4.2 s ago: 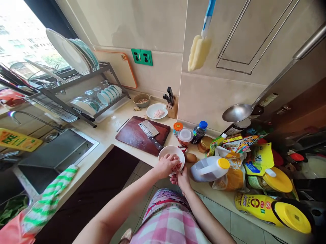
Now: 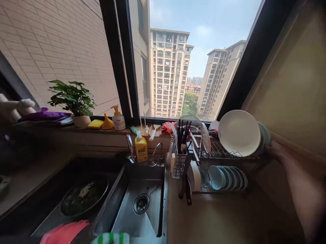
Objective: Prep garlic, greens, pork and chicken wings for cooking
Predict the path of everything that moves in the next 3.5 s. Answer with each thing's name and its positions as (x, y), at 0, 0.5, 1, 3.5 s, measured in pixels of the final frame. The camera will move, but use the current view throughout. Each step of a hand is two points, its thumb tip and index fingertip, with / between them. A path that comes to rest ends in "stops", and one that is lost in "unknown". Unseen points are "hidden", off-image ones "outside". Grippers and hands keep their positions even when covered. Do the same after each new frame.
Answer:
light blue plate: hidden hidden outside (142, 231)
steel bowl of greens and garlic: (85, 195) (85, 195) (85, 195) (129, 207)
green and white striped towel: (111, 239) outside outside outside

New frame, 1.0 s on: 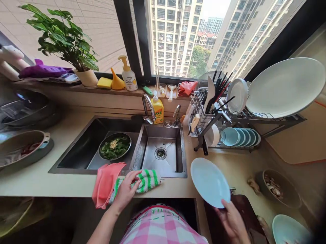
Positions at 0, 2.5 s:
light blue plate: (210, 182) (176, 170)
steel bowl of greens and garlic: (115, 146) (149, 155)
green and white striped towel: (139, 182) (118, 187)
left hand: (140, 180)/(142, 172) (88, 174)/(95, 168)
right hand: (224, 197)/(225, 195) (148, 179)/(155, 174)

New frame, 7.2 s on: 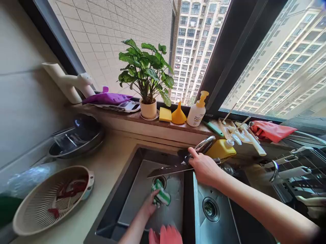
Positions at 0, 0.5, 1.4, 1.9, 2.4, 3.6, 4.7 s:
cleaver with black handle: (171, 169) (189, 186) (191, 192) (193, 198) (190, 182) (195, 194) (207, 206)
small green striped dishcloth: (161, 194) (162, 197) (180, 178) (177, 171) (171, 181) (177, 175) (175, 181)
left hand: (162, 189)/(161, 190) (161, 188)/(161, 187) (186, 180)/(188, 185) (183, 175)/(185, 177) (165, 169)/(168, 172) (183, 180)/(185, 184) (181, 175)/(178, 175)
right hand: (199, 169)/(195, 169) (193, 201)/(196, 201) (191, 210)/(191, 205) (191, 216)/(192, 213) (203, 211)/(201, 206) (211, 199)/(206, 199) outside/(246, 243)

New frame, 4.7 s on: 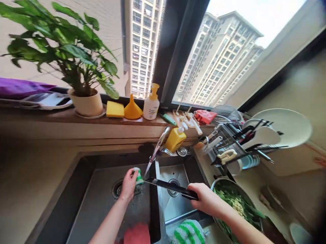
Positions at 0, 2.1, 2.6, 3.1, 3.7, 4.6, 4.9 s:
cleaver with black handle: (168, 186) hidden hidden (259, 124) (259, 124) hidden hidden
small green striped dishcloth: (138, 176) (156, 183) (171, 185) (169, 182) (168, 183) (167, 189) (167, 189)
white rice paddle: (262, 137) (262, 137) (262, 137) (262, 137) (215, 150) (156, 167) (187, 165)
left hand: (142, 169)/(141, 170) (154, 177)/(151, 176) (174, 180)/(169, 179) (170, 185)/(167, 183) (169, 203)/(170, 198) (148, 172)/(147, 174) (149, 183)/(146, 184)

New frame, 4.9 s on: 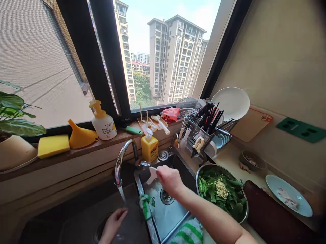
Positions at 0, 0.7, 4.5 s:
dark red cutting board: (275, 220) (275, 220) outside
white rice paddle: (152, 175) (209, 122) (211, 119)
left hand: (129, 209)/(128, 212) (122, 232)/(121, 231) outside
right hand: (158, 172)/(158, 175) (213, 117)/(215, 117) outside

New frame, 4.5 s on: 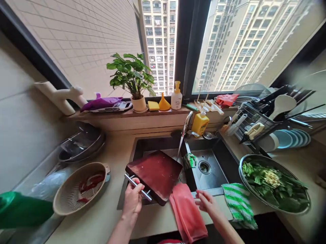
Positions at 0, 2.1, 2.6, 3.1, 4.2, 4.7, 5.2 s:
dark red cutting board: (154, 175) (169, 163) (172, 164) (170, 158) (168, 155) (162, 157) (164, 158)
small green striped dishcloth: (191, 160) (191, 160) (191, 160) (172, 154) (172, 165) (172, 165) (181, 167)
left hand: (145, 184)/(139, 183) (167, 165)/(163, 162) (166, 163)/(164, 162) (163, 147)/(162, 147) (166, 145)/(165, 145) (160, 146)/(158, 146) (158, 146)/(157, 146)

